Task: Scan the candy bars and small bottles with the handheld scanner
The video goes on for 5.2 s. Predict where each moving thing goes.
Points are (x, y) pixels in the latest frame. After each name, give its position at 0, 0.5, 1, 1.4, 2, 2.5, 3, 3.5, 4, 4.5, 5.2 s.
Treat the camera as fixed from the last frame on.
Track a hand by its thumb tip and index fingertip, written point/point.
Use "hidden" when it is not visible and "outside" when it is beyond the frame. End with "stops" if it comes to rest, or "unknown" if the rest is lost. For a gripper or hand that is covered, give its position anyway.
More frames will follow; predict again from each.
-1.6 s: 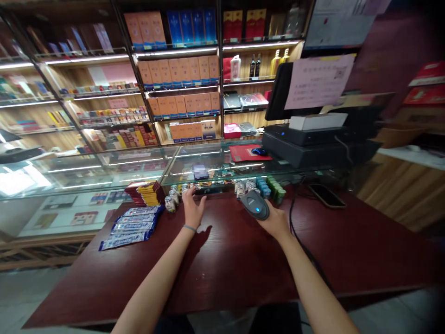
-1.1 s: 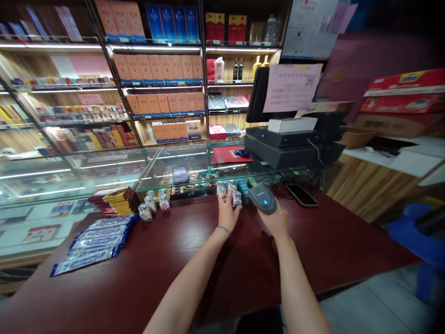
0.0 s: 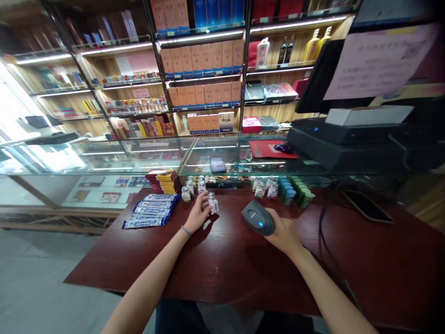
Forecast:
dark gray handheld barcode scanner: (258, 219) (242, 236) (244, 233) (245, 232) (245, 231) (257, 218) (292, 202) (300, 202) (289, 205) (245, 232) (241, 238)
small clear bottle with pink label: (213, 204) (208, 205) (196, 199) (199, 197) stops
small clear bottle with yellow label: (259, 190) (259, 190) (259, 190) (259, 190) (259, 190) (259, 190) (259, 190) (261, 189) (244, 194) (202, 202) (200, 203)
left hand: (211, 206)/(208, 193) (204, 207)/(203, 194) (198, 204)/(194, 192) (200, 202)/(199, 193) (203, 201)/(199, 188) (209, 200)/(206, 190) (254, 193)/(247, 177) (267, 196)/(262, 182) (245, 196)/(235, 184) (200, 203)/(199, 190) (196, 204)/(194, 188)
right hand: (266, 226)/(262, 211) (252, 241)/(245, 231) (256, 237)/(248, 223) (256, 237)/(248, 223) (257, 236)/(250, 222) (265, 224)/(262, 213) (289, 210)/(296, 203) (297, 209)/(306, 204) (289, 211)/(296, 201) (256, 237)/(248, 220) (252, 241)/(243, 226)

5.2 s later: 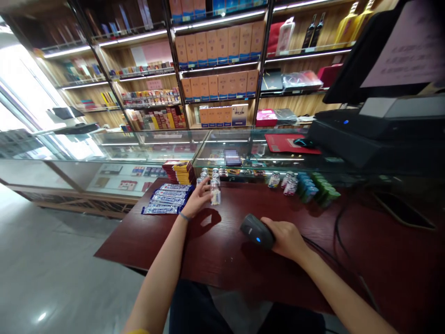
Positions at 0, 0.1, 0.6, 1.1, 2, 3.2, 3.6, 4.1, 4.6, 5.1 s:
dark gray handheld barcode scanner: (257, 232) (258, 231) (259, 230) (261, 229) (327, 197) (300, 202) (263, 222) (254, 233) (257, 230) (256, 230)
small clear bottle with yellow label: (216, 195) (208, 193) (197, 192) stops
small clear bottle with pink label: (291, 186) (291, 186) (291, 186) (291, 186) (291, 184) (235, 197) (222, 201) (223, 203) (211, 193) (214, 192)
left hand: (213, 195)/(210, 179) (207, 194)/(205, 180) (200, 196)/(197, 189) (204, 195)/(198, 188) (297, 197)/(301, 178) (238, 198)/(232, 187) (220, 200)/(218, 188) (221, 200)/(221, 190) (214, 197)/(211, 188) (217, 198)/(214, 190)
right hand: (270, 235)/(260, 220) (270, 235)/(261, 220) (270, 233)/(262, 219) (272, 230)/(264, 219) (325, 205)/(335, 202) (300, 210)/(303, 202) (271, 226)/(264, 215) (263, 234)/(256, 226) (268, 234)/(260, 224) (267, 233)/(261, 223)

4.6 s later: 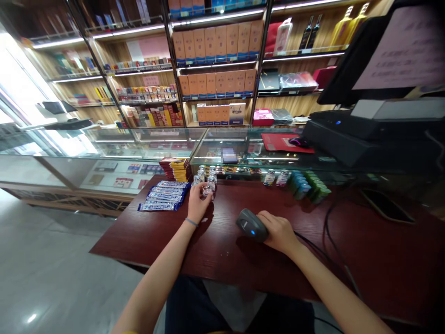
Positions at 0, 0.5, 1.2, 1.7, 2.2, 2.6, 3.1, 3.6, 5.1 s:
dark gray handheld barcode scanner: (252, 225) (252, 225) (275, 206) (309, 194) (309, 194) (298, 198) (259, 217) (251, 226) (257, 219)
small clear bottle with yellow label: (269, 178) (269, 178) (269, 178) (269, 178) (268, 176) (240, 187) (224, 199) (225, 199) (193, 198)
left hand: (211, 193)/(208, 185) (214, 194)/(211, 186) (234, 192)/(232, 178) (278, 181)/(273, 165) (274, 181)/(270, 172) (243, 187)/(236, 176) (223, 198)/(221, 185) (222, 197)/(220, 185) (197, 203)/(191, 194)
right hand: (262, 229)/(255, 219) (262, 228)/(256, 218) (282, 213)/(281, 206) (309, 201)/(314, 199) (309, 202)/(314, 199) (297, 206)/(300, 201) (268, 224)/(263, 211) (261, 232)/(256, 221) (267, 223)/(262, 212)

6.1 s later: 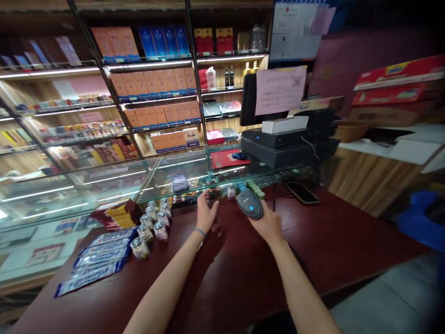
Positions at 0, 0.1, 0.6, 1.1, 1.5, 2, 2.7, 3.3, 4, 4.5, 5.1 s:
dark gray handheld barcode scanner: (249, 203) (253, 201) (257, 200) (247, 208) (224, 228) (206, 258) (209, 249) (210, 249) (245, 230) (289, 228) (272, 220)
small clear bottle with pink label: (232, 192) (232, 192) (232, 193) (209, 208) (180, 239) (178, 236) (157, 243) (161, 240) stops
left hand: (217, 202)/(209, 191) (225, 198)/(218, 188) (236, 195)/(231, 186) (209, 211)/(204, 199) (176, 240)/(173, 224) (172, 238)/(170, 223) (159, 248)/(155, 236) (163, 243)/(159, 233) (199, 233)/(196, 218) (249, 206)/(246, 190) (238, 205)/(231, 197)
right hand: (250, 211)/(255, 205) (253, 209)/(257, 205) (256, 206)/(261, 202) (246, 214)/(251, 208) (227, 233)/(226, 222) (215, 261)/(209, 250) (218, 251)/(212, 241) (221, 251)/(212, 239) (253, 236)/(250, 226) (298, 236)/(296, 226) (276, 227)/(277, 218)

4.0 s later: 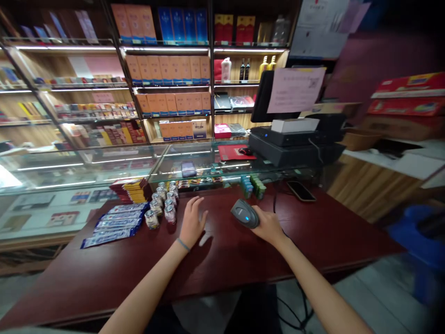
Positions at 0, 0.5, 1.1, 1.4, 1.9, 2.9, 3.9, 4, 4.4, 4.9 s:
dark gray handheld barcode scanner: (245, 214) (284, 218) (270, 209) (241, 213) (228, 230) (238, 224) (250, 211) (256, 208) (271, 204) (267, 205)
small blue candy pack: (248, 190) (250, 186) (241, 192) (206, 199) (199, 204) (190, 185) stops
left hand: (205, 212)/(204, 199) (251, 196)/(249, 182) (241, 193)/(235, 187) (204, 199)/(201, 191) (198, 202)/(195, 193) (191, 189)/(188, 181) (207, 185)/(205, 179) (222, 187)/(221, 179) (248, 192)/(248, 180) (246, 189)/(241, 184)
right hand: (251, 220)/(250, 212) (291, 225)/(291, 216) (272, 215)/(275, 207) (246, 220)/(245, 212) (237, 234)/(232, 225) (247, 225)/(241, 217) (256, 216)/(255, 208) (260, 214)/(261, 207) (271, 209)/(275, 203) (269, 210)/(273, 204)

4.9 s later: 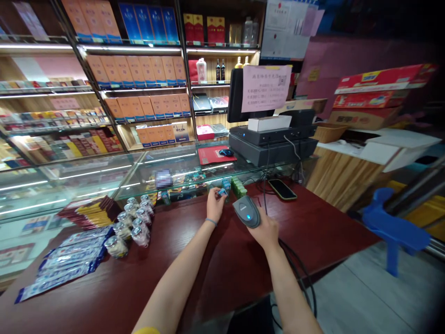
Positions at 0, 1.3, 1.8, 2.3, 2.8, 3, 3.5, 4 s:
dark gray handheld barcode scanner: (247, 212) (208, 256) (211, 250) (213, 248) (214, 248) (217, 242) (243, 215) (258, 209)
small blue candy pack: (223, 192) (174, 220) (166, 212) (166, 201) stops
left hand: (226, 195)/(221, 190) (169, 218)/(169, 208) (168, 214)/(163, 208) (167, 205)/(163, 198) (167, 203)/(161, 194) (166, 203)/(159, 194) (204, 198)/(201, 188) (229, 192)/(227, 182)
right hand: (249, 217)/(253, 210) (216, 253)/(210, 243) (220, 249)/(213, 240) (222, 246)/(215, 236) (222, 246)/(214, 236) (225, 241)/(217, 231) (249, 219)/(248, 212) (262, 213)/(264, 207)

